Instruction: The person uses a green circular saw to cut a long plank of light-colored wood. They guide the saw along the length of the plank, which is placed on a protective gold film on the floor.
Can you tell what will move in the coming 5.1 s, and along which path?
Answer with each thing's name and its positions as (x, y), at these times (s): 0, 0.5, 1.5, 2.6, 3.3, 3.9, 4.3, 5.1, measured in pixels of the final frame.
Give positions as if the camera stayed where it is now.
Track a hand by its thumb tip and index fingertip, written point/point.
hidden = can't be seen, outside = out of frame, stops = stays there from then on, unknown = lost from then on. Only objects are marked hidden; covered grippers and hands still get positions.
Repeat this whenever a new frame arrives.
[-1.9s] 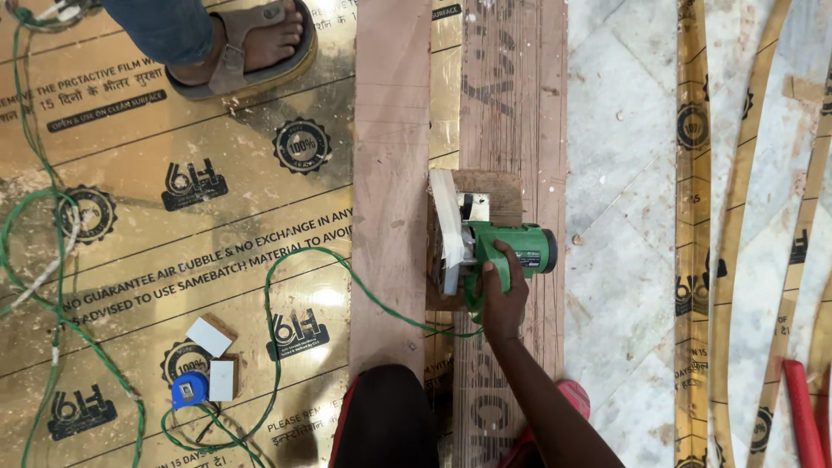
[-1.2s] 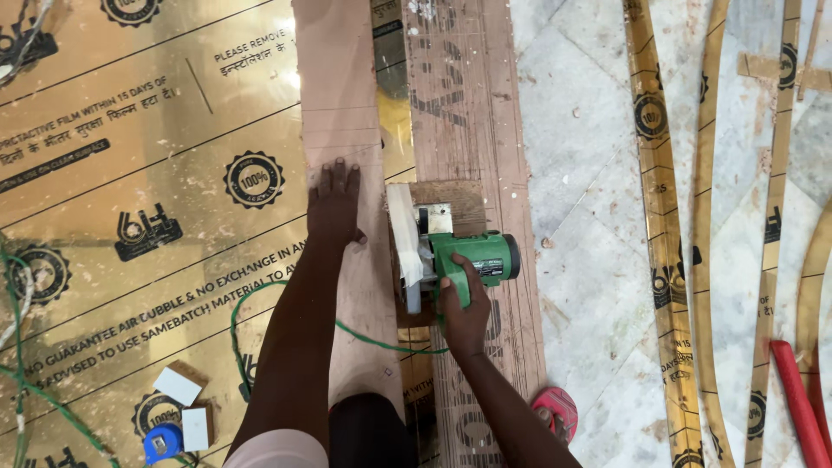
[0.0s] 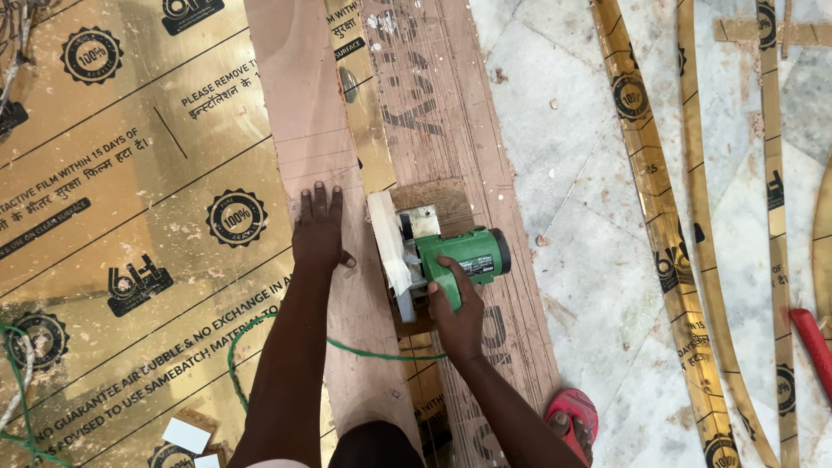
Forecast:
green circular saw: (434, 259) (433, 254) (431, 244) (432, 231) (432, 225) (429, 217) (430, 211) (420, 200)
left hand: (352, 264)/(336, 186) (351, 267)/(336, 189) (351, 267)/(336, 188) (353, 268)/(337, 189) (353, 269)/(339, 190) (344, 215)/(325, 151) (340, 194)/(324, 123) (331, 198)/(325, 117)
right hand: (433, 286)/(438, 259) (430, 280)/(437, 254) (427, 269)/(434, 242) (427, 256)/(433, 230) (427, 248)/(433, 223) (425, 241)/(432, 217) (425, 238)/(432, 213) (416, 227)/(424, 201)

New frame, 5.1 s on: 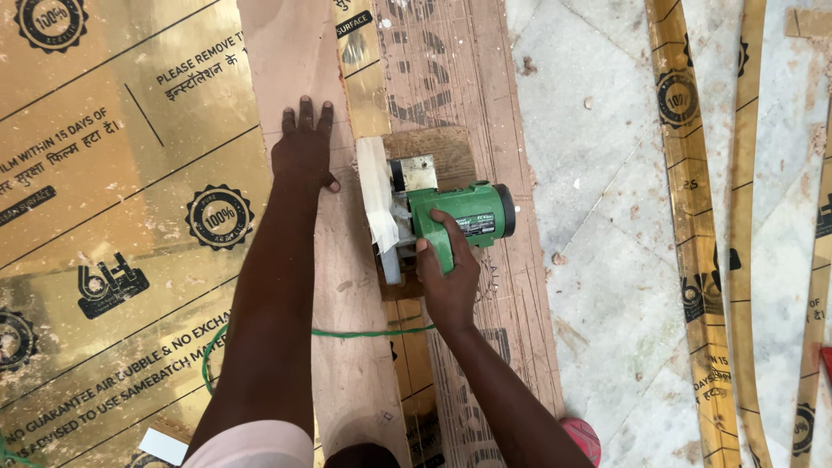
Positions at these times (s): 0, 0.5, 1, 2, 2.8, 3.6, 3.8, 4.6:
green circular saw: (429, 211) (427, 206) (429, 201) (427, 189) (425, 181) (422, 170) (422, 168) (421, 158)
right hand: (422, 241)/(433, 212) (421, 234)/(432, 206) (424, 227)/(433, 200) (425, 212)/(433, 187) (422, 200)/(432, 175) (419, 186)/(429, 161) (419, 183)/(429, 158) (417, 171)/(426, 147)

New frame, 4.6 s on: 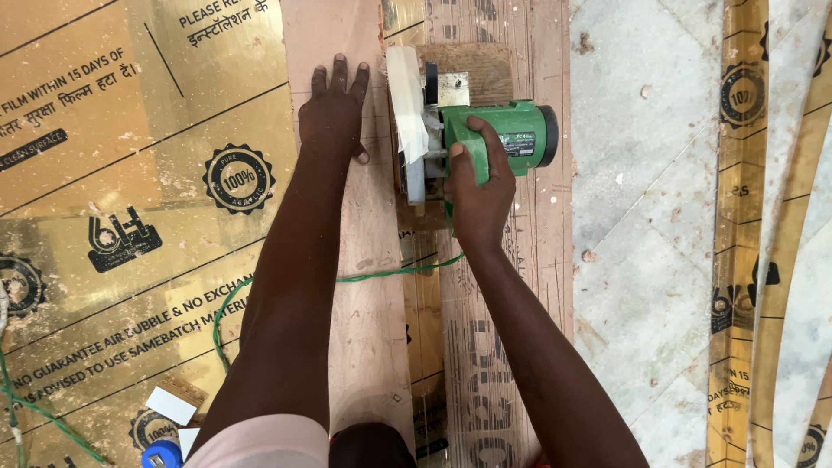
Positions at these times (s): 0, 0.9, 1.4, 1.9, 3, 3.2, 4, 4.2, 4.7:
green circular saw: (462, 133) (463, 125) (463, 120) (462, 116) (462, 109) (462, 107) (461, 89) (455, 67) (443, 48)
left hand: (357, 161)/(362, 64) (357, 161)/(362, 63) (358, 162)/(364, 64) (361, 164)/(364, 64) (358, 164)/(364, 65) (358, 164)/(364, 65) (362, 142)/(357, 58) (353, 112)/(339, 27) (353, 112)/outside
right hand: (456, 146)/(468, 122) (456, 134)/(468, 110) (457, 129)/(469, 105) (456, 124)/(468, 99) (457, 114)/(468, 87) (458, 111)/(469, 86) (455, 93)/(467, 69) (450, 77)/(462, 53) (438, 74)/(452, 45)

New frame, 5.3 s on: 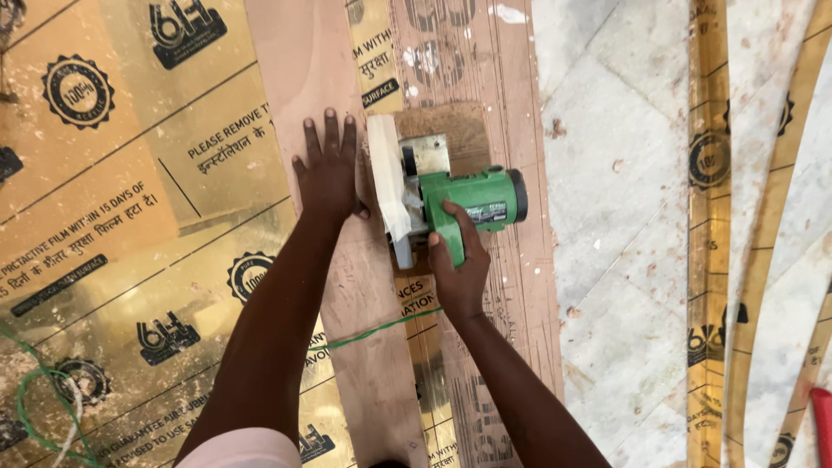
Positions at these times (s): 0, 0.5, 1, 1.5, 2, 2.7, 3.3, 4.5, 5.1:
green circular saw: (439, 194) (433, 203) (452, 173) (482, 200) (476, 227) (470, 235) (466, 239) (463, 230) (463, 228)
left hand: (364, 213)/(348, 118) (363, 221)/(348, 129) (379, 193)/(361, 101) (404, 177)/(395, 132) (405, 181)/(397, 141) (393, 181)/(382, 122) (390, 170)/(380, 132) (385, 162)/(383, 139) (383, 172)/(385, 146)
right hand: (434, 235)/(446, 204) (424, 247)/(437, 220) (439, 227)/(452, 200) (483, 240)/(496, 213) (485, 260)/(491, 233) (483, 258)/(487, 230) (478, 261)/(481, 234) (477, 252)/(481, 223) (475, 247)/(478, 220)

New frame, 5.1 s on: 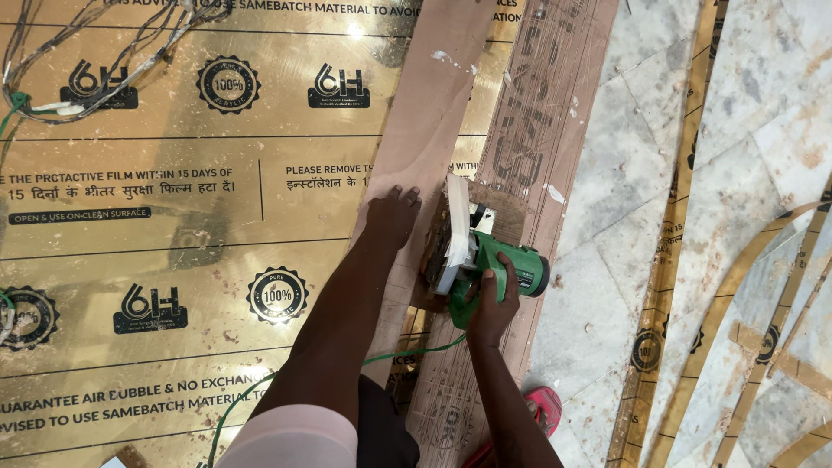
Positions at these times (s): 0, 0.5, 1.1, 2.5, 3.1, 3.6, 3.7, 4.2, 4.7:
green circular saw: (484, 254) (481, 249) (485, 245) (489, 236) (490, 231) (490, 226) (490, 228) (494, 226) (497, 224)
green power cord: (255, 385) (255, 385) (255, 385) (255, 385) (255, 385) (255, 385) (255, 385) (380, 347) (367, 294)
left hand: (409, 213)/(418, 197) (397, 224)/(414, 199) (393, 227)/(415, 199) (391, 247)/(416, 197) (390, 255)/(414, 197) (395, 259)/(414, 196) (395, 259)/(415, 198) (411, 331)/(404, 305) (346, 303)/(342, 298)
right hand: (490, 270)/(496, 254) (487, 266)/(494, 250) (503, 263)/(497, 245) (506, 251)/(501, 233) (507, 244)/(503, 226) (506, 238)/(503, 220) (506, 239)/(502, 220) (511, 236)/(507, 218) (512, 233)/(509, 215)

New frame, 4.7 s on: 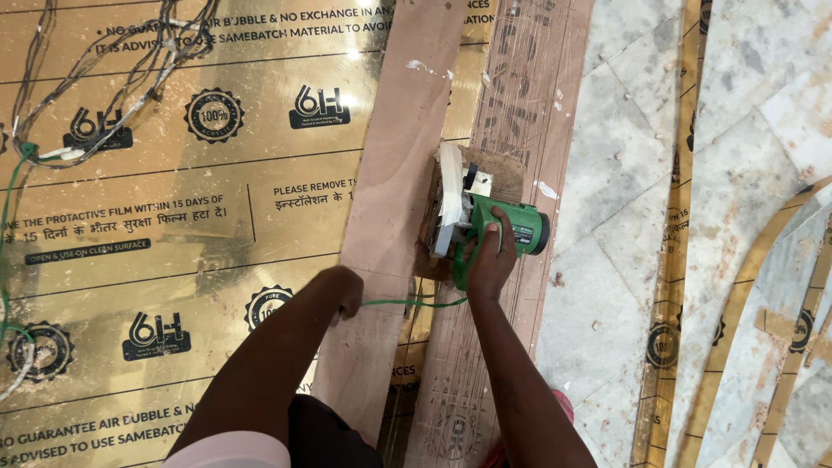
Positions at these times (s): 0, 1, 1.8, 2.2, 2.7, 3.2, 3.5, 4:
green circular saw: (480, 218) (482, 212) (477, 212) (473, 216) (471, 227) (470, 224) (476, 204) (476, 188)
green power cord: (365, 303) (345, 172) (343, 167) (336, 175) (325, 191) (324, 191) (337, 165) (347, 151)
left hand: (349, 317)/(345, 314) (369, 208)/(373, 183) (375, 254)/(387, 178) (372, 259)/(384, 185) (374, 246)/(383, 196) (374, 242)/(383, 199) (373, 256)/(387, 188) (373, 253)/(387, 180)
right hand: (494, 224)/(490, 209) (495, 218)/(491, 204) (490, 221)/(485, 206) (489, 226)/(485, 210) (489, 240)/(485, 224) (486, 237)/(484, 222) (488, 219)/(486, 204) (483, 204)/(483, 192)

